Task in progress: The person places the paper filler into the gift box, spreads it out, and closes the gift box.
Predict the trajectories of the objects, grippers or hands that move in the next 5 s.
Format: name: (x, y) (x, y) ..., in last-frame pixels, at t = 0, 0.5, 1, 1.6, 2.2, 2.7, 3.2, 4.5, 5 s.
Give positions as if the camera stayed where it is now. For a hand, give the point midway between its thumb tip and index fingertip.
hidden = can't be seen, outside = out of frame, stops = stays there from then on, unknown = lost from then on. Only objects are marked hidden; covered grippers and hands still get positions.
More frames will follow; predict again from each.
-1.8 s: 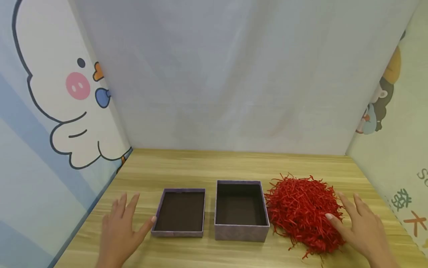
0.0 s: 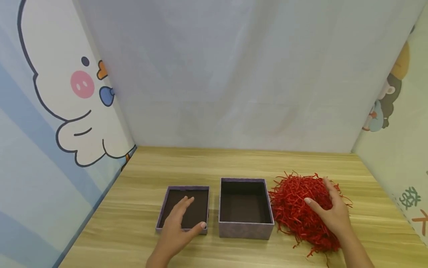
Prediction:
left hand: (198, 204) (210, 203) (225, 203) unknown
right hand: (308, 184) (303, 185) (297, 188) (300, 193) (300, 192) (290, 190) (296, 188) (308, 179) (310, 177)

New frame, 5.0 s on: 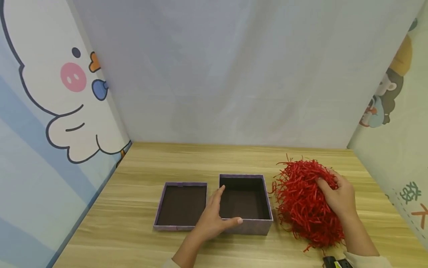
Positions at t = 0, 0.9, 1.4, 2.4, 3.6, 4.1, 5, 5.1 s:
red shredded paper clump: (306, 195) (299, 203) (297, 199) (304, 182) (326, 155) (292, 146) (256, 182) (253, 185)
right hand: (310, 173) (288, 178) (285, 189) (310, 170) (334, 142) (302, 133) unknown

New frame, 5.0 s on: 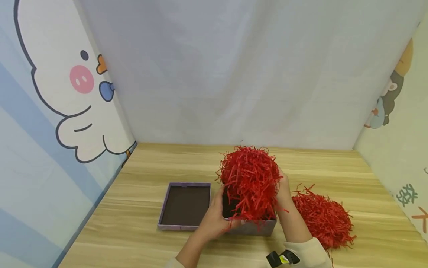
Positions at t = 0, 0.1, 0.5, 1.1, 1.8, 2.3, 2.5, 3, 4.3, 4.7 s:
red shredded paper clump: (260, 183) (256, 186) (245, 197) (240, 203) (240, 200) (237, 201) (240, 203) stops

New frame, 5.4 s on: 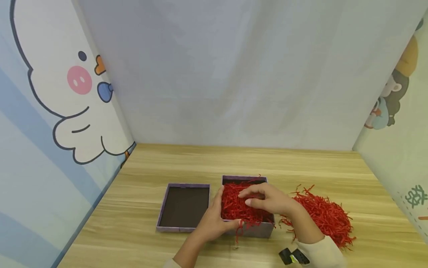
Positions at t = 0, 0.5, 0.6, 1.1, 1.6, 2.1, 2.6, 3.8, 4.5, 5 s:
right hand: (238, 196) (251, 208) (254, 212) (246, 217) (239, 209) (237, 206) (240, 208) (244, 199) (243, 177) (238, 185)

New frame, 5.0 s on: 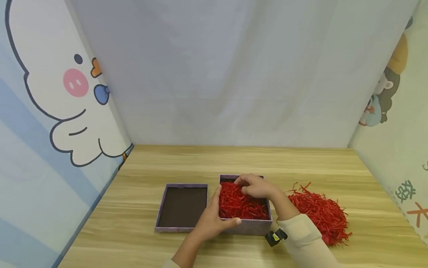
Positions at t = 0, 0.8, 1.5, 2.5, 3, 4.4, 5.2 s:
red shredded paper clump: (321, 215) (321, 215) (321, 215) (307, 216) (314, 210) (298, 182) (262, 166)
right hand: (235, 184) (271, 185) (304, 192) (301, 211) (306, 204) (292, 177) (258, 165)

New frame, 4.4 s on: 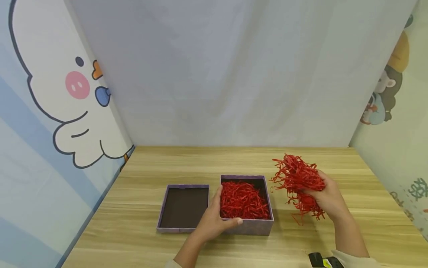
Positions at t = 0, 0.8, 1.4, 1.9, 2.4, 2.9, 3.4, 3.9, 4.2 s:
red shredded paper clump: (300, 182) (265, 167) (245, 177) (233, 194) (232, 194) (233, 194) (235, 198) (240, 194) (240, 194)
right hand: (292, 177) (260, 165) (242, 175) (235, 191) (234, 194) (225, 186) (226, 193) (238, 182) (239, 201)

